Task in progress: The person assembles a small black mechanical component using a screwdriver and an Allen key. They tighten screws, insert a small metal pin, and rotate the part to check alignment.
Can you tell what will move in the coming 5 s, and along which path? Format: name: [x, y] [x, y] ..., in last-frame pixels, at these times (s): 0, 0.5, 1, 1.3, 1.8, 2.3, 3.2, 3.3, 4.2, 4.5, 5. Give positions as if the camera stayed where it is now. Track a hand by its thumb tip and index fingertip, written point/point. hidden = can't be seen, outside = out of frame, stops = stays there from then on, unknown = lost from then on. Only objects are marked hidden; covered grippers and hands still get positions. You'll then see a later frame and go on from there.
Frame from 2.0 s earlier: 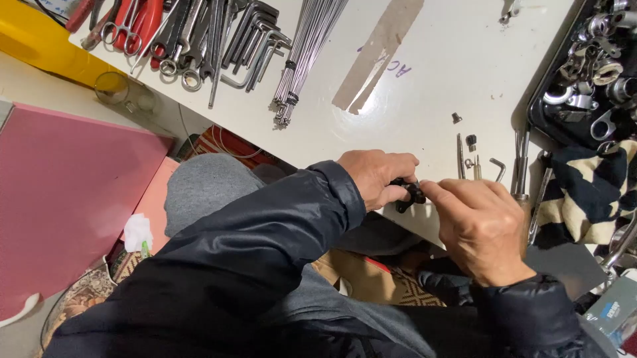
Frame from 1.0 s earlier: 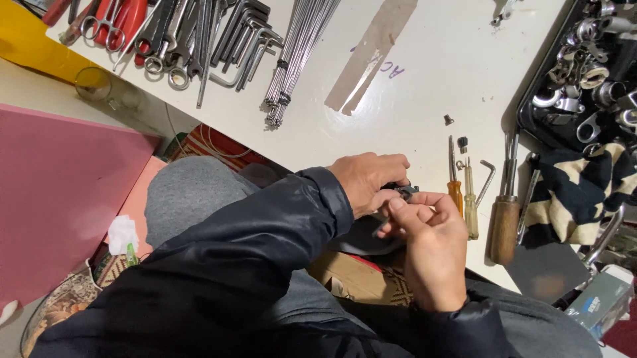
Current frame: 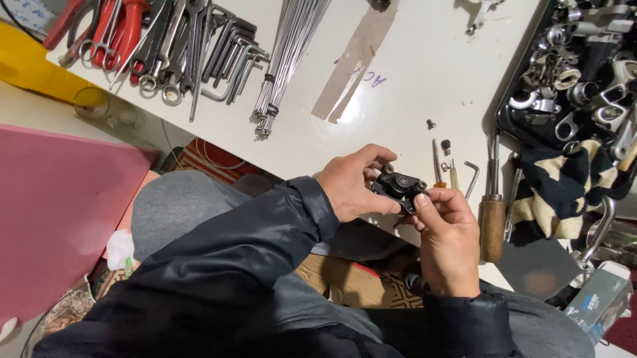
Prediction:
black brake caliper: [399, 188] [422, 173] [409, 182] [413, 186] [411, 195] [411, 196] [419, 189] [419, 193] [414, 207] [414, 215] [427, 205]
dark Allen key: [400, 223] [433, 220] [449, 209] [441, 205] [436, 208] [432, 210] [449, 245] [440, 237] [437, 218] [432, 226] [435, 219]
left hand: [400, 209]/[391, 158] [420, 169]/[426, 150] [421, 168]/[434, 167] [425, 177]/[436, 177] [433, 166]/[439, 177] [434, 176]/[435, 185] [441, 188]/[439, 169] [436, 169]/[435, 175] [435, 180]/[438, 200] [439, 185]/[433, 208] [440, 188]/[441, 184]
right hand: [422, 196]/[425, 195] [445, 213]/[455, 203] [451, 221]/[455, 208] [447, 215]/[447, 204] [438, 218]/[440, 213] [437, 219]/[438, 214] [451, 220]/[446, 228] [447, 224]/[444, 223] [451, 225]/[448, 214] [452, 229]/[443, 224] [441, 221]/[436, 229]

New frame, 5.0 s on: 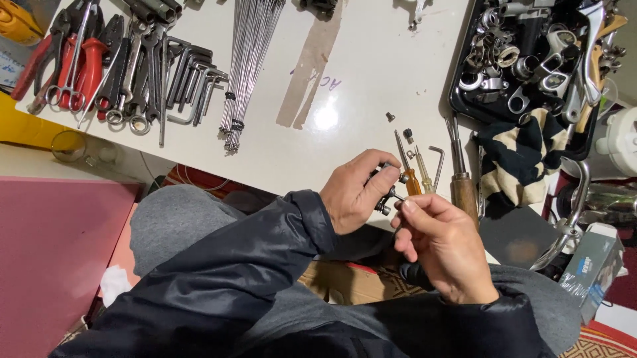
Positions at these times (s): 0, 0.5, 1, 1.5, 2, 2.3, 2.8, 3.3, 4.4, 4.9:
black brake caliper: [385, 189] [382, 193] [382, 197] [379, 186] [373, 181] [379, 180] [381, 180] [388, 185] [379, 196] [365, 163]
left hand: [392, 171]/[397, 168] [391, 156]/[402, 175] [394, 189]/[401, 188] [393, 184]/[396, 178] [386, 179]/[388, 172] [393, 179]/[391, 174] [376, 151]/[392, 160] [386, 159]/[402, 164] [393, 205]/[385, 162] [360, 137]/[379, 158]
right hand: [405, 203]/[402, 211] [404, 208]/[405, 208] [403, 214]/[403, 208] [402, 208]/[399, 208] [394, 206]/[393, 209] [399, 207]/[394, 210] [373, 209]/[416, 165] [371, 206]/[405, 182] [365, 232]/[399, 192] [400, 190]/[391, 192]

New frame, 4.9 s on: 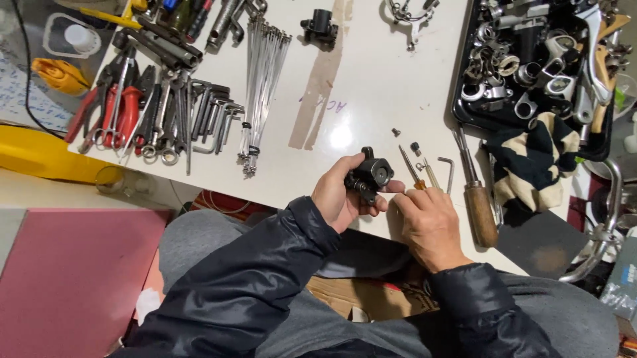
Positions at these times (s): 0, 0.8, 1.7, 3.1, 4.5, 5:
black brake caliper: [369, 176] [371, 175] [380, 174] [390, 168] [399, 187] [395, 181]
silver Allen key: [450, 174] [446, 162] [449, 167] [415, 172] [421, 225] [417, 191]
left hand: [362, 152]/[383, 170] [362, 154]/[389, 168] [374, 156]/[384, 150] [395, 166]/[390, 136] [412, 201]/[410, 165] [405, 175]/[407, 163]
right hand: [408, 200]/[399, 203] [458, 176]/[461, 177] [451, 175]/[465, 177] [421, 180]/[422, 189] [419, 193]/[414, 202] [421, 194]/[419, 205]

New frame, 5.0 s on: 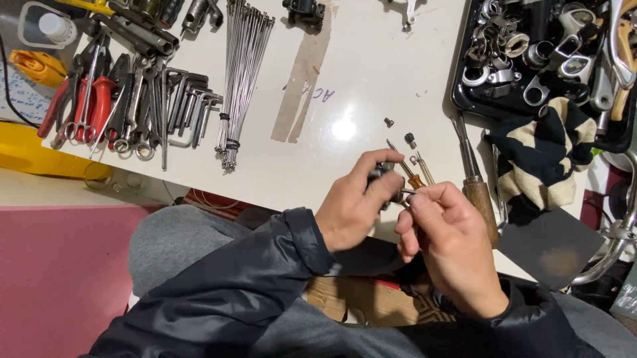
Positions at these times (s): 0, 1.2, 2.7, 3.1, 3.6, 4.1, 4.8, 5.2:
black brake caliper: [386, 181] [391, 191] [389, 195] [377, 217] [384, 191] [373, 229] [381, 190] [385, 198]
silver Allen key: [409, 193] [405, 247] [408, 204] [398, 217] [408, 232] [407, 239] [405, 250] [406, 251]
left hand: [395, 175]/[401, 159] [404, 202]/[407, 167] [401, 185]/[407, 177] [393, 177]/[406, 202] [394, 186]/[402, 167] [396, 192]/[397, 228] [396, 197]/[398, 167] [400, 208]/[404, 174]
right hand: [415, 196]/[412, 208] [412, 200]/[407, 219] [415, 204]/[410, 227] [408, 219]/[406, 219] [410, 205]/[402, 227] [408, 235]/[394, 211] [409, 202]/[396, 221] [407, 206]/[401, 230]

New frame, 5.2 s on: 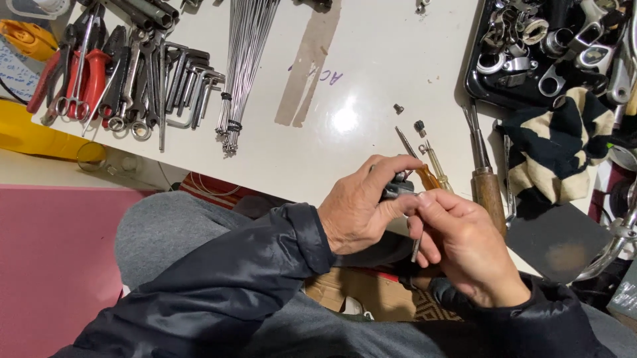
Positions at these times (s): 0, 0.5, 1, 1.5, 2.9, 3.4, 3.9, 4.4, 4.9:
black brake caliper: [396, 188] [380, 216] [378, 214] [384, 201] [378, 174] [376, 169] [397, 174] [398, 179] [387, 186]
silver Allen key: [416, 244] [404, 216] [401, 216] [409, 201] [440, 176] [453, 178] [472, 180] stops
left hand: [413, 198]/[417, 163] [403, 178]/[415, 210] [403, 175]/[410, 211] [400, 158]/[412, 190] [380, 148]/[388, 143] [380, 148]/[383, 137] [387, 144]/[406, 162] [394, 156]/[404, 173] [391, 143]/[393, 180]
right hand: [418, 197]/[411, 221] [420, 213]/[407, 201] [413, 214]/[405, 203] [416, 208]/[415, 202] [441, 180]/[444, 178] [412, 182]/[432, 145] [400, 192]/[411, 149] [406, 186]/[405, 158] [403, 209]/[401, 171]

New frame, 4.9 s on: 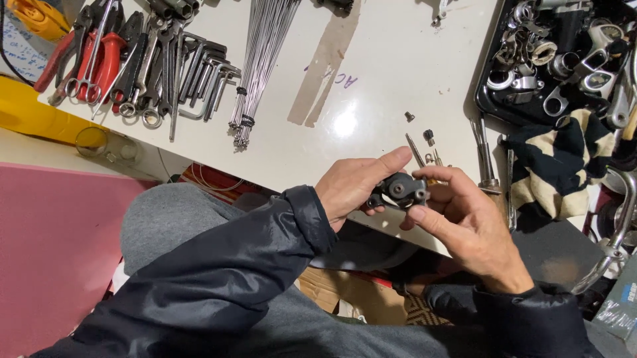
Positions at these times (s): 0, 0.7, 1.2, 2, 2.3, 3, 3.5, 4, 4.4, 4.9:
black brake caliper: [399, 190] [404, 192] [406, 193] [407, 198] [407, 200] [414, 196] [379, 159] [376, 153] [388, 160] [380, 158]
silver Allen key: [490, 190] [490, 190] [490, 190] [490, 190] [490, 190] [490, 190] [464, 187] [463, 187] hidden hidden
orange-handled screwdriver: [422, 167] [422, 167] [422, 167] [422, 167] [422, 167] [422, 167] [422, 167] [422, 167] [480, 172] [508, 157]
left hand: [409, 148]/[405, 185] [398, 156]/[414, 175] [398, 159]/[414, 171] [404, 162]/[406, 187] [406, 164]/[409, 188] [422, 195]/[431, 184] [378, 147]/[389, 144] [369, 134]/[378, 148] [383, 144]/[390, 156] [380, 155]/[382, 133]
right hand: [414, 213]/[413, 176] [399, 221]/[426, 205] [408, 219]/[427, 172] [401, 225]/[435, 175] [401, 225]/[430, 181] [412, 225]/[442, 180] [469, 204]/[464, 201] [474, 200]/[475, 194] [432, 189]/[441, 178] [451, 183]/[451, 174]

